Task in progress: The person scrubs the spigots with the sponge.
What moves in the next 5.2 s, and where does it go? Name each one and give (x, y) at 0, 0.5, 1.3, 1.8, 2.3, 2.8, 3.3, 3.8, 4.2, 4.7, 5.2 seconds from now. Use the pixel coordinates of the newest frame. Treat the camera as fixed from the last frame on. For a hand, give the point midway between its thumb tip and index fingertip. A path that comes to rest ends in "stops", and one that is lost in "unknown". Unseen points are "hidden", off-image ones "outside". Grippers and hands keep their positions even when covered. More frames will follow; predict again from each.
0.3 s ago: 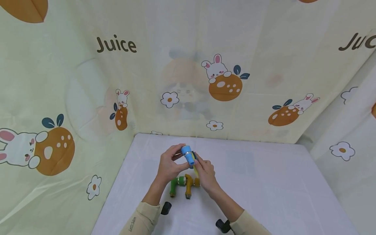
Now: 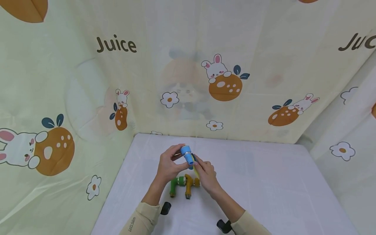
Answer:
blue plastic spigot: (187, 155) (183, 154) (186, 156) (194, 160) (193, 159) (187, 153) (189, 153) (188, 155) (188, 154) (189, 159) (190, 160)
yellow and dark green sponge: (195, 165) (199, 161) (197, 157) (202, 154) (205, 155) (204, 156) (205, 156) (201, 157) (202, 157) (198, 156) (199, 156)
right hand: (200, 156) (206, 154) (203, 152) (210, 148) (214, 148) (212, 149) (212, 149) (208, 150) (208, 149) (204, 152) (205, 151)

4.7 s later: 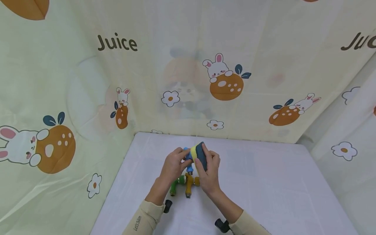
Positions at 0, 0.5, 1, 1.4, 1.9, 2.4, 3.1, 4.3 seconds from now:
blue plastic spigot: (189, 158) (190, 159) (192, 163) (192, 164) (191, 162) (194, 166) (205, 177) (211, 187)
yellow and dark green sponge: (199, 155) (200, 155) (200, 154) (201, 153) (207, 153) (202, 156) (217, 158) (224, 167)
left hand: (199, 154) (200, 155) (201, 159) (203, 161) (200, 160) (204, 161) (213, 172) (217, 183)
right hand: (204, 151) (206, 150) (206, 149) (207, 148) (212, 147) (207, 151) (222, 152) (231, 163)

